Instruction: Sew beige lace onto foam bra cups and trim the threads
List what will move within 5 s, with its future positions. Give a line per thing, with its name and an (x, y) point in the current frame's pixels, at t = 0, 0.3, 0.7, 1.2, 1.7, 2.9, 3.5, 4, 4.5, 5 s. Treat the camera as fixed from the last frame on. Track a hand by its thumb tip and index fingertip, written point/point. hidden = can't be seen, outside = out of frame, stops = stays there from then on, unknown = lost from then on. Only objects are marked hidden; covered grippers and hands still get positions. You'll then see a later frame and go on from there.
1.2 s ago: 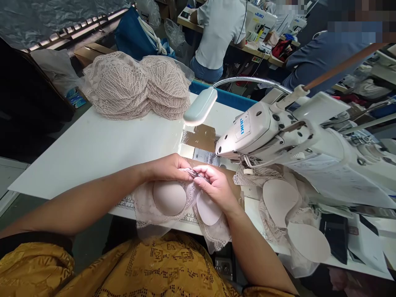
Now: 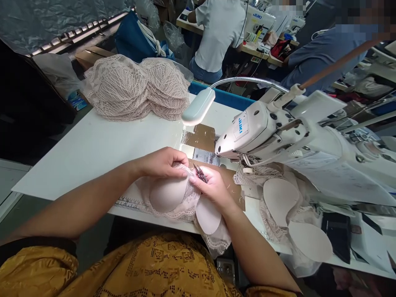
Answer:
beige lace bra with foam cups: (187, 202) (190, 202) (190, 202) (191, 204) (192, 205) (117, 77) (140, 85) stops
small dark thread snips: (200, 173) (204, 174) (202, 171) (199, 172) hidden (165, 104) (178, 148) (282, 212) (332, 226) (299, 209)
beige lace bra with foam cups: (292, 221) (292, 221) (292, 221) (292, 221) (292, 221) (292, 221) (292, 221) (324, 235) (344, 245) (332, 243)
left hand: (188, 175)/(185, 174) (192, 176)/(190, 175) (194, 173)/(195, 175) (197, 177)/(189, 182) (197, 173)/(194, 177) (75, 70)/(77, 74) (132, 79)/(129, 61) unknown
right hand: (190, 176)/(193, 179) (195, 175)/(193, 173) (201, 175)/(196, 167) (197, 175)/(196, 173) (198, 170)/(197, 172) (161, 100)/(154, 88) (183, 153)/(175, 148) (280, 212)/(278, 211) (318, 221)/(313, 224) (285, 207)/(291, 201)

